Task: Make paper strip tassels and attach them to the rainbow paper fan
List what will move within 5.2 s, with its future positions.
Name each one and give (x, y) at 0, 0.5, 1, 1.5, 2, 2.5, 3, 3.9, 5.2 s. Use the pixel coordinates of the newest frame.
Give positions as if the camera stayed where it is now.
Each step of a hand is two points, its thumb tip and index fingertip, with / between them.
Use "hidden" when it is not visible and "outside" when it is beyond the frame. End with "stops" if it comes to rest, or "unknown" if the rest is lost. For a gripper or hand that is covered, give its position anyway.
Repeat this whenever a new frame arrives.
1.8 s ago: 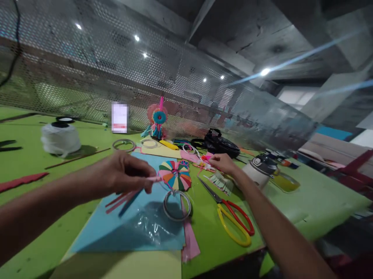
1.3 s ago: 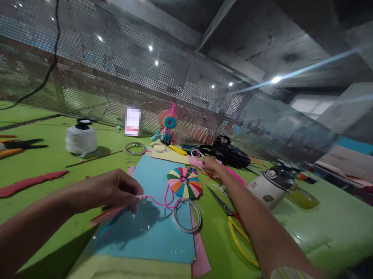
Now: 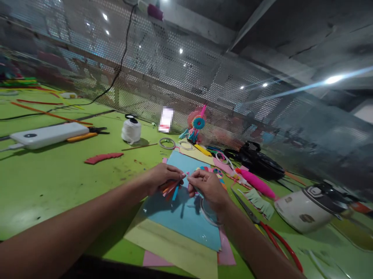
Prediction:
multicolored paper strip tassel with pink string: (174, 188) (175, 189) (171, 187) (170, 191) (170, 195) (170, 195) (170, 196) (170, 192) (172, 195)
narrow pale blue paper strip: (195, 188) (195, 193) (193, 186) (186, 184) (186, 189) (188, 193) (187, 192) (189, 193) (190, 196)
left hand: (188, 177)/(185, 180) (189, 177)/(184, 181) (188, 176)/(182, 180) (187, 185)/(184, 188) (189, 189)/(182, 192) (187, 189)/(179, 195) (185, 191)/(180, 196) (187, 187)/(181, 194) (188, 191)/(181, 196)
right hand: (187, 178)/(191, 182) (187, 179)/(191, 185) (193, 184)/(193, 186) (192, 182)/(193, 185) (188, 183)/(191, 184) (188, 184)/(189, 186) (186, 183)/(187, 185) (191, 191)/(184, 189) (189, 183)/(185, 185)

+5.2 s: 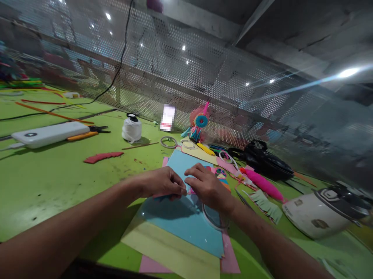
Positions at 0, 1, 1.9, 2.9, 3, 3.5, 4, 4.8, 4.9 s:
multicolored paper strip tassel with pink string: (171, 197) (180, 181) (177, 181) (171, 191) (171, 191) (172, 191) (173, 192) (181, 186) (181, 185)
narrow pale blue paper strip: (190, 198) (187, 192) (188, 197) (194, 196) (194, 198) (195, 199) (188, 199) (194, 175) (195, 175)
left hand: (189, 192)/(181, 198) (189, 182)/(185, 183) (190, 181)/(186, 185) (190, 185)/(187, 188) stops
right hand: (190, 183)/(186, 186) (189, 189)/(188, 190) (191, 192)/(188, 191) (195, 190)/(185, 187) (196, 192)/(186, 187) (197, 193)/(187, 189) (192, 195)/(184, 190) (189, 180)/(196, 182) (190, 178)/(197, 180)

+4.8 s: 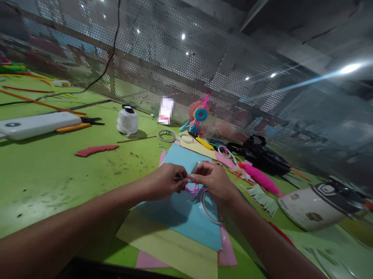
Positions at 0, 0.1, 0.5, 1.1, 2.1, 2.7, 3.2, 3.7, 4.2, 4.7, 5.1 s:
multicolored paper strip tassel with pink string: (180, 181) (179, 180) (182, 179) (180, 177) (172, 186) (179, 184) (182, 180) (183, 181) (182, 178) (172, 187) (169, 192)
narrow pale blue paper strip: (194, 170) (194, 170) (194, 178) (193, 178) (192, 185) (191, 182) (194, 182) (195, 181) (196, 180) (193, 184) (193, 192)
left hand: (189, 181)/(186, 186) (189, 180)/(187, 184) (190, 179)/(189, 178) (194, 178)/(193, 180) (192, 179)/(189, 181) (192, 181)/(189, 183) (190, 182)/(192, 177) (192, 184)/(199, 179) (193, 180)/(196, 181) (192, 179)/(190, 182) (189, 187)/(191, 189)
right hand: (188, 175)/(195, 177) (189, 173)/(196, 175) (191, 174)/(199, 174) (192, 177)/(193, 177) (197, 181)/(194, 182) (192, 177)/(194, 181) (196, 179)/(197, 178) (199, 181)/(197, 180) (197, 179)/(197, 184) (200, 186)/(186, 177) (198, 191)/(187, 186)

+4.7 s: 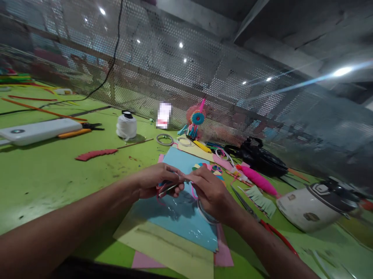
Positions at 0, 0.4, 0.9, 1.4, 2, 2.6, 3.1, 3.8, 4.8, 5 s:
multicolored paper strip tassel with pink string: (168, 188) (165, 193) (165, 195) (168, 193) (170, 193) (173, 191) (169, 184) stops
narrow pale blue paper strip: (188, 184) (188, 193) (189, 191) (185, 186) (187, 183) (187, 182) hidden hidden hidden hidden
left hand: (187, 180)/(185, 183) (184, 188)/(186, 190) (184, 190)/(184, 191) (186, 186)/(187, 189) (189, 185)/(181, 191) (191, 184)/(183, 189) (186, 174)/(183, 176) (185, 173)/(183, 174) (186, 178)/(183, 179) (186, 178)/(183, 179)
right hand: (195, 187)/(182, 178) (193, 191)/(182, 187) (190, 193)/(181, 186) (192, 196)/(184, 195) (191, 188)/(186, 190) (189, 188)/(186, 190) (244, 178)/(249, 181) (245, 165)/(250, 161) (241, 152)/(243, 154) (237, 153)/(241, 156)

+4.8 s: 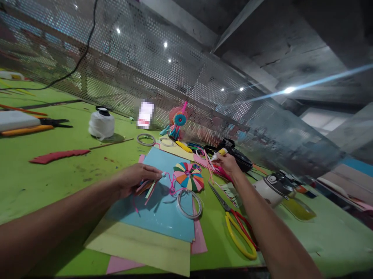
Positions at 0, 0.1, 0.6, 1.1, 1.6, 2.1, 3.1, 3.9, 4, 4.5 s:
multicolored paper strip tassel with pink string: (149, 187) (150, 187) (149, 189) (148, 191) (150, 188) (152, 188) (153, 190) (153, 193) stops
small glue bottle with yellow label: (220, 154) (221, 156) (224, 140) (234, 125) (200, 156) (189, 165) (188, 167) (186, 168) (186, 167) (185, 170)
right hand: (217, 152)/(219, 154) (215, 153)/(218, 156) (216, 142)/(215, 142) (227, 122)/(224, 123) (202, 159)/(200, 153) (188, 167)/(189, 160) (181, 170)/(188, 163) (179, 172)/(187, 166) stops

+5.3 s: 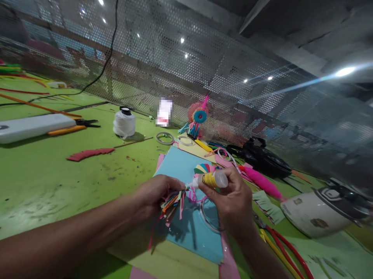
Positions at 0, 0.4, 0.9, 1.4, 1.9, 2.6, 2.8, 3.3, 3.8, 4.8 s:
right hand: (201, 182)/(214, 181) (201, 180)/(208, 166) (202, 178)/(208, 171) (200, 185)/(208, 174) (200, 184)/(212, 174) (199, 184)/(211, 175) (199, 185)/(210, 175) (198, 185)/(208, 175) (198, 184)/(208, 176) (202, 179)/(212, 175)

